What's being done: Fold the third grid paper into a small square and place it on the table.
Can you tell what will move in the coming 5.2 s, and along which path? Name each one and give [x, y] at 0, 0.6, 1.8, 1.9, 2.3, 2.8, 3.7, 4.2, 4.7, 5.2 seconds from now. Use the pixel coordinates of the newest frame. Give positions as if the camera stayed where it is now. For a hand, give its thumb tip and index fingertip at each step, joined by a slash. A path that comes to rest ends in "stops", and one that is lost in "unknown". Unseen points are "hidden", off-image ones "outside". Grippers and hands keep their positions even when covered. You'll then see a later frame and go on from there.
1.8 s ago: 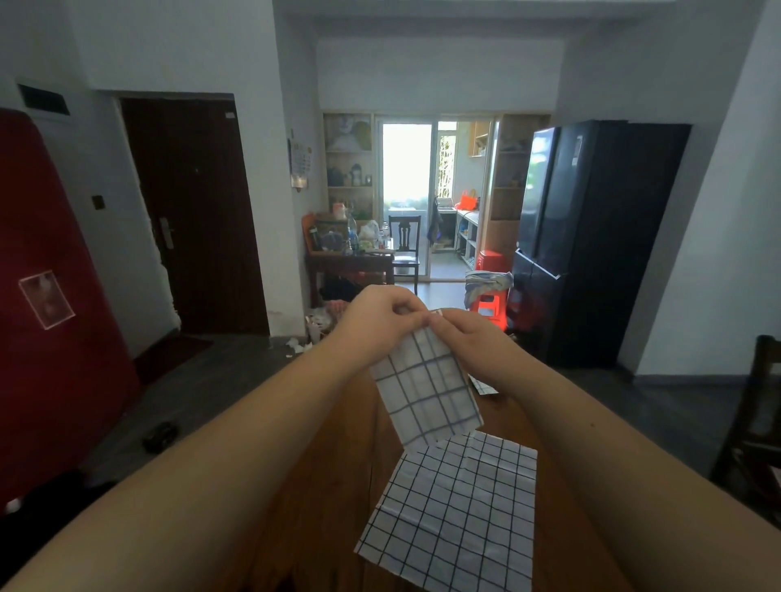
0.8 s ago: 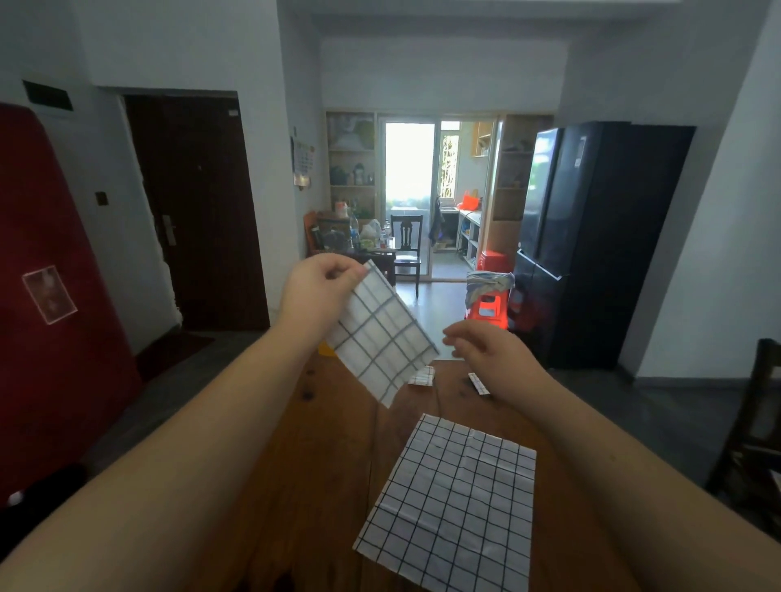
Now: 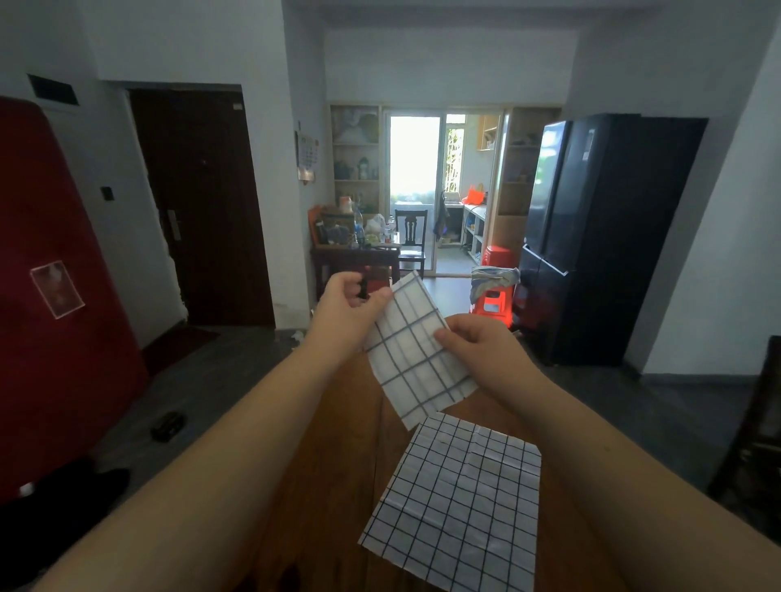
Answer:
small folded white grid paper: [419, 352] [433, 342] [426, 363] [425, 365] [431, 373] [424, 389] [425, 389] [450, 367] [434, 373] [455, 394]
left hand: [386, 285]/[363, 270] [406, 338]/[399, 313] [407, 326]/[415, 318] [406, 326]/[413, 320] [405, 340]/[405, 336] [424, 346]/[427, 346] [431, 330]/[432, 352] [438, 350]/[429, 380] [411, 360]/[409, 383] [454, 355]/[444, 382]
right hand: [439, 330]/[434, 341] [466, 330]/[459, 326] [473, 335]/[464, 328] [471, 338]/[464, 331] [470, 337]/[463, 337] [448, 339]/[443, 344] [439, 335]/[439, 357] [461, 318]/[458, 337] [453, 327]/[452, 350] [464, 337]/[467, 361]

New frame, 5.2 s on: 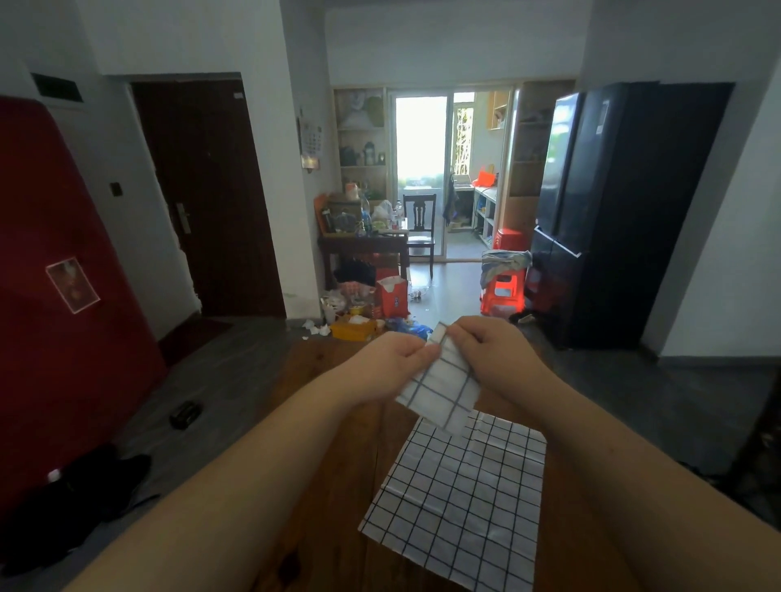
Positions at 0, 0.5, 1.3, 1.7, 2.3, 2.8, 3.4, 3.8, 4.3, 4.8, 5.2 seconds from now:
small folded white grid paper: [441, 385] [471, 376] [264, 488] outside outside outside outside [62, 322] [191, 281] [270, 263] [320, 252]
left hand: [439, 344]/[430, 372] [437, 376]/[448, 392] [226, 474]/[239, 477] outside outside outside outside [50, 325]/[54, 325] [183, 283]/[184, 283] [263, 262]/[265, 262] [317, 250]/[319, 250]
right hand: [450, 325]/[452, 350] [490, 328]/[487, 351] [285, 452]/[281, 454] outside outside outside outside [74, 324]/[74, 322] [199, 284]/[200, 282] [273, 265]/[275, 264] [322, 254]/[324, 253]

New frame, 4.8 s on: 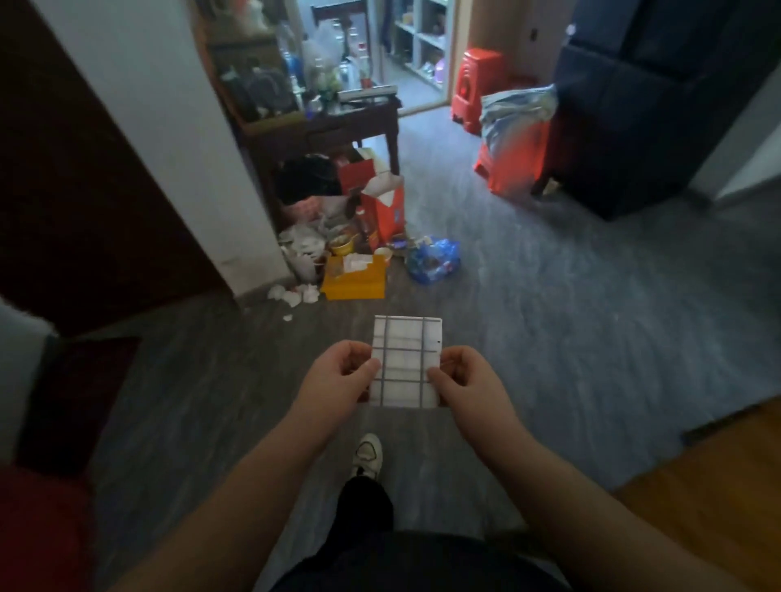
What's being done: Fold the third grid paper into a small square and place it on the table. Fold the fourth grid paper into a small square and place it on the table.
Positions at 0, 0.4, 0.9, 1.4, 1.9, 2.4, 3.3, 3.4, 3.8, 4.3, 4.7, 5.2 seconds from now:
small folded white grid paper: [406, 361] [468, 247] [633, 269] outside outside outside stops
left hand: [374, 363]/[376, 360] [446, 234]/[449, 233] [611, 252]/[622, 248] outside outside outside [571, 526]/[574, 588] [492, 506]/[484, 564] [337, 551]/outside outside unknown
right hand: [429, 370]/[434, 365] [483, 249]/[489, 246] [645, 273]/[655, 274] outside outside outside [525, 507]/[510, 561] [457, 489]/[432, 541] [308, 508]/[253, 556] outside unknown

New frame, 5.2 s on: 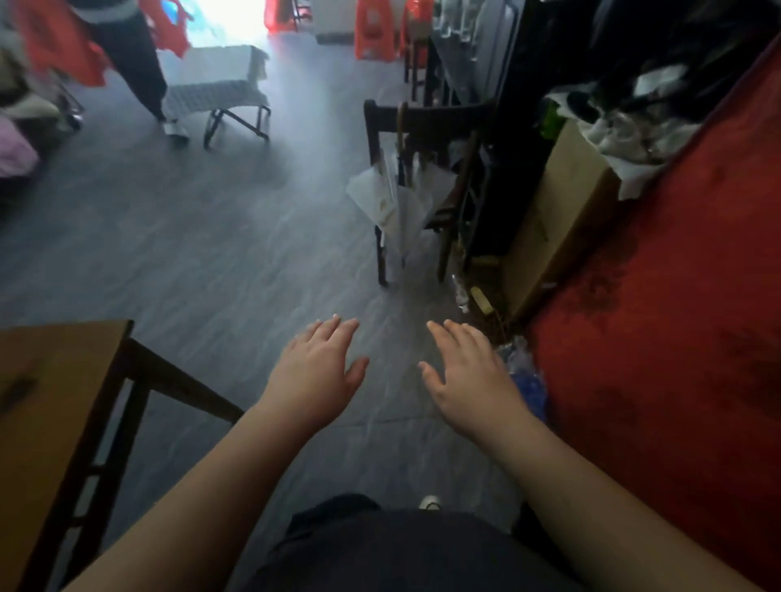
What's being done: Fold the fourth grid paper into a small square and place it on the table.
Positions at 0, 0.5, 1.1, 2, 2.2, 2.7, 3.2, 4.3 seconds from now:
left hand: [367, 355]/[353, 313] [245, 238]/[226, 219] [122, 176]/[102, 170] outside outside outside outside outside
right hand: [423, 358]/[434, 315] [279, 229]/[284, 202] [145, 149]/[142, 133] outside outside outside outside outside

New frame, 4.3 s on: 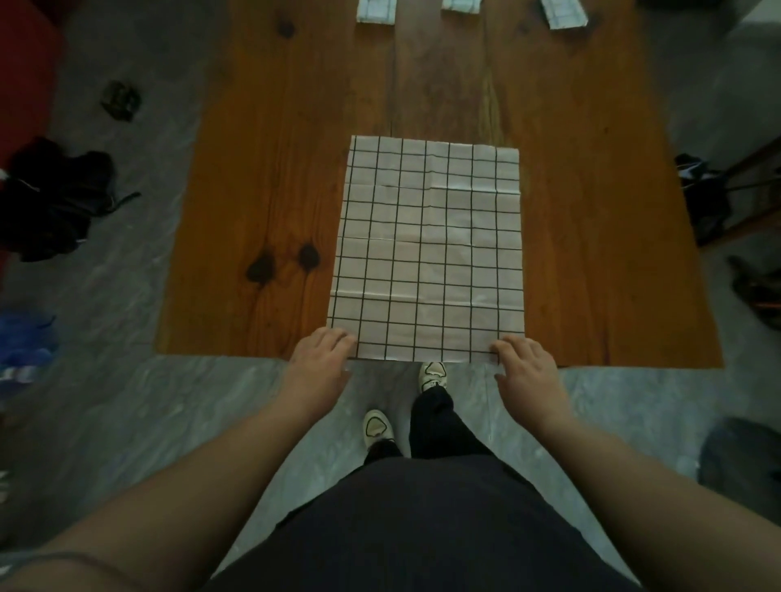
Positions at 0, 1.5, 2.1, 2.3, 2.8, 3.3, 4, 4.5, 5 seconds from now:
large white grid paper sheet: [430, 247] [417, 205] [415, 205] [419, 202] [417, 211] [418, 211] [419, 205] [420, 195] [420, 208]
left hand: [352, 370]/[354, 331] [321, 172]/[325, 172] [337, 177]/[334, 163] [343, 198]/[334, 170] [367, 305]/[369, 273] [358, 298]/[361, 269] [407, 271]/[410, 264] [410, 256]/[412, 248] [416, 240]/[417, 233]
right hand: [497, 374]/[494, 342] [516, 175]/[509, 175] [474, 165]/[473, 158] [489, 192]/[494, 175] [501, 268]/[502, 268] [517, 261]/[516, 260] [433, 274]/[428, 269] [433, 258]/[429, 258] [446, 232]/[442, 234]

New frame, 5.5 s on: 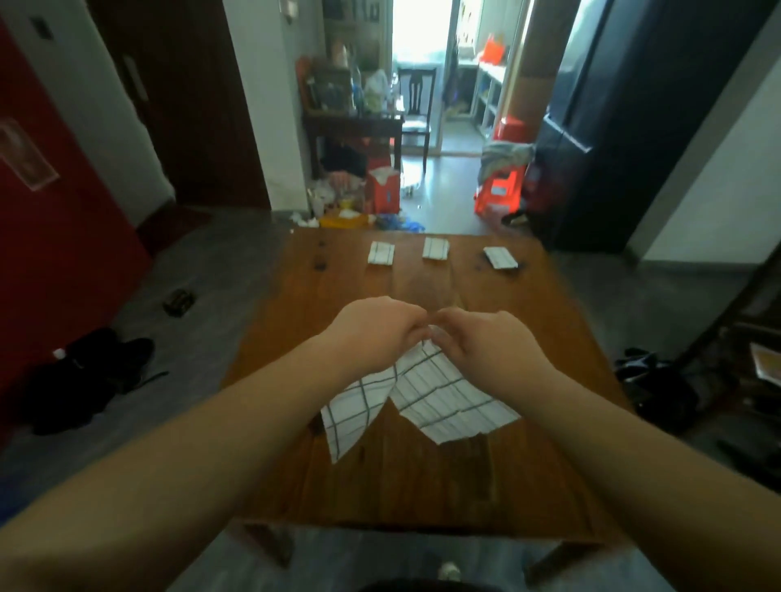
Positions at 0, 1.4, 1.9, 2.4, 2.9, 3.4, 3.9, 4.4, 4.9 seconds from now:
large white grid paper sheet: [412, 391] [578, 132] [561, 153] [551, 159] [507, 165] [511, 204] [478, 169] [476, 163] [529, 197]
left hand: [432, 326]/[421, 334] [630, 17]/[587, 44] [595, 34]/[564, 54] [469, 46]/[465, 65] [472, 67]/[455, 61] [526, 90]/[503, 103] [464, 60]/[448, 77] [479, 54]/[486, 65] [560, 29]/[573, 39]
right hand: [432, 327]/[435, 319] [723, 74]/[704, 50] [626, 16]/[604, 35] [588, 33]/[580, 55] [521, 56]/[516, 73] [552, 91]/[538, 106] [610, 89]/[591, 98] [570, 98]/[542, 117] [573, 92]/[577, 127]

